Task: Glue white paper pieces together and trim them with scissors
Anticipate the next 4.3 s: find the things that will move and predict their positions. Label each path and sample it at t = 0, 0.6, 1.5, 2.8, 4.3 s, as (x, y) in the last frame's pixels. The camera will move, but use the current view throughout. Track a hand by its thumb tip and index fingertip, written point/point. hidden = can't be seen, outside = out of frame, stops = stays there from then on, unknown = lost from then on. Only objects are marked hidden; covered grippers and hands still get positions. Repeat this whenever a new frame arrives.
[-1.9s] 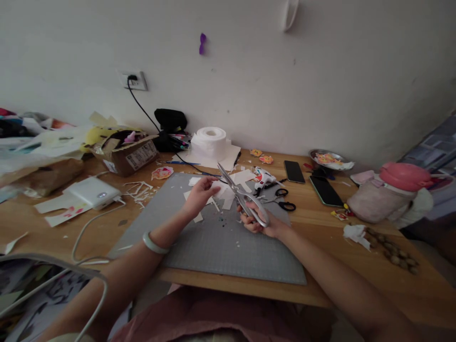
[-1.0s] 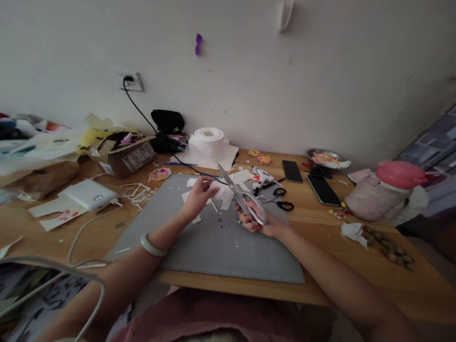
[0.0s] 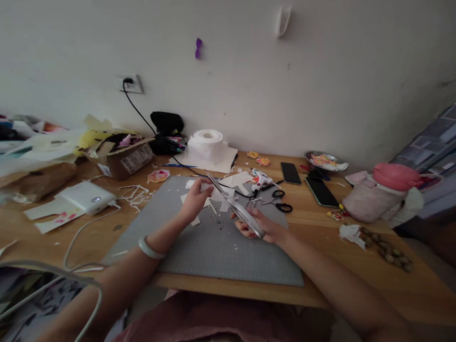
large white-handled scissors: (234, 205) (245, 195) (235, 201) (234, 201) (238, 198)
left hand: (213, 188)/(211, 185) (213, 188)/(210, 182) (211, 183)/(206, 182) (211, 185)/(207, 181) (211, 185)/(209, 175)
right hand: (242, 209)/(234, 220) (251, 200)/(243, 209) (247, 210)/(237, 219) (239, 215)/(237, 220) (240, 202)/(239, 215)

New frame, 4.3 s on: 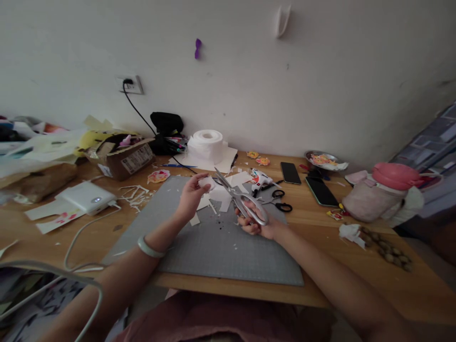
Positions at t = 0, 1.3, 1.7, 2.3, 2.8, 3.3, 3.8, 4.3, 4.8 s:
left hand: (211, 185)/(208, 175) (216, 187)/(213, 184) (215, 187)/(210, 187) (211, 185)/(211, 184) (211, 184)/(206, 180) stops
right hand: (239, 202)/(238, 215) (241, 201)/(240, 213) (241, 201)/(240, 212) (241, 202)/(240, 213) (241, 201)/(237, 218) (242, 208)/(237, 219) (240, 214)/(237, 220) (239, 216)/(238, 220) (239, 205)/(239, 217)

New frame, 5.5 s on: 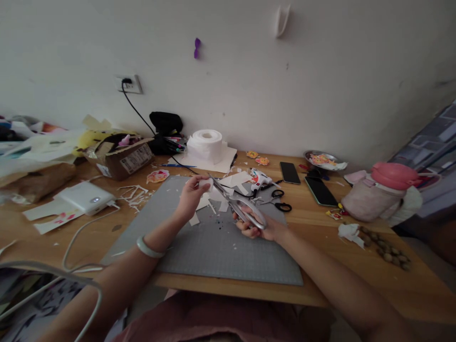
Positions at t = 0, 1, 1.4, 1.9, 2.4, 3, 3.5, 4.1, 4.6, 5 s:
left hand: (211, 185)/(208, 180) (208, 183)/(209, 179) (209, 182)/(210, 180) (208, 181)/(204, 176) (205, 180)/(198, 182) (207, 182)/(200, 182) (209, 183)/(201, 183) (210, 184)/(201, 184) (206, 181)/(197, 180) (207, 181)/(198, 179)
right hand: (238, 209)/(236, 220) (242, 203)/(237, 218) (241, 208)/(237, 219) (240, 211)/(237, 219) (241, 214)/(235, 221) (239, 217)/(237, 222) (238, 219)/(237, 222) (236, 215)/(238, 220) (244, 209)/(239, 220) (242, 213)/(238, 222)

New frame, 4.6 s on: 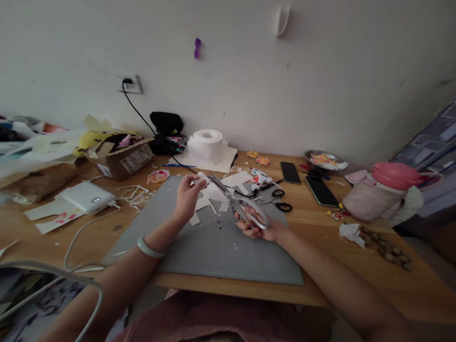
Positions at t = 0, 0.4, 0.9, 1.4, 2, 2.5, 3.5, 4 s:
right hand: (244, 209)/(239, 219) (242, 213)/(238, 221) (239, 216)/(238, 222) (237, 223)/(239, 222) (243, 214)/(240, 220) (237, 220)/(240, 223) stops

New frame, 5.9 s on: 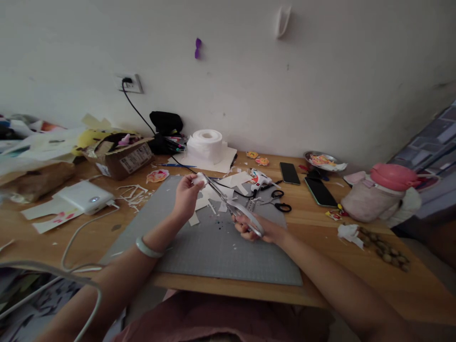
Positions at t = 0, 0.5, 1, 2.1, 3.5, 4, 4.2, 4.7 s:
right hand: (235, 220)/(239, 224) (237, 216)/(237, 222) (235, 219)/(241, 223) (242, 213)/(238, 222) (238, 217)/(240, 220) (246, 211)/(238, 221) (244, 215)/(238, 222) (239, 220)/(240, 223)

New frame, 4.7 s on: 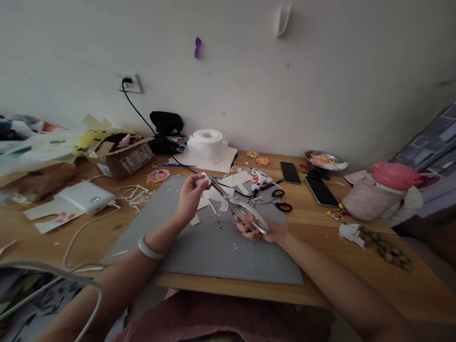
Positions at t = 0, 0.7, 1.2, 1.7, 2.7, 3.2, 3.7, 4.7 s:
right hand: (240, 220)/(241, 223) (237, 223)/(240, 224) (236, 217)/(245, 222) (244, 211)/(239, 221) (234, 219)/(246, 225) (242, 210)/(242, 219) stops

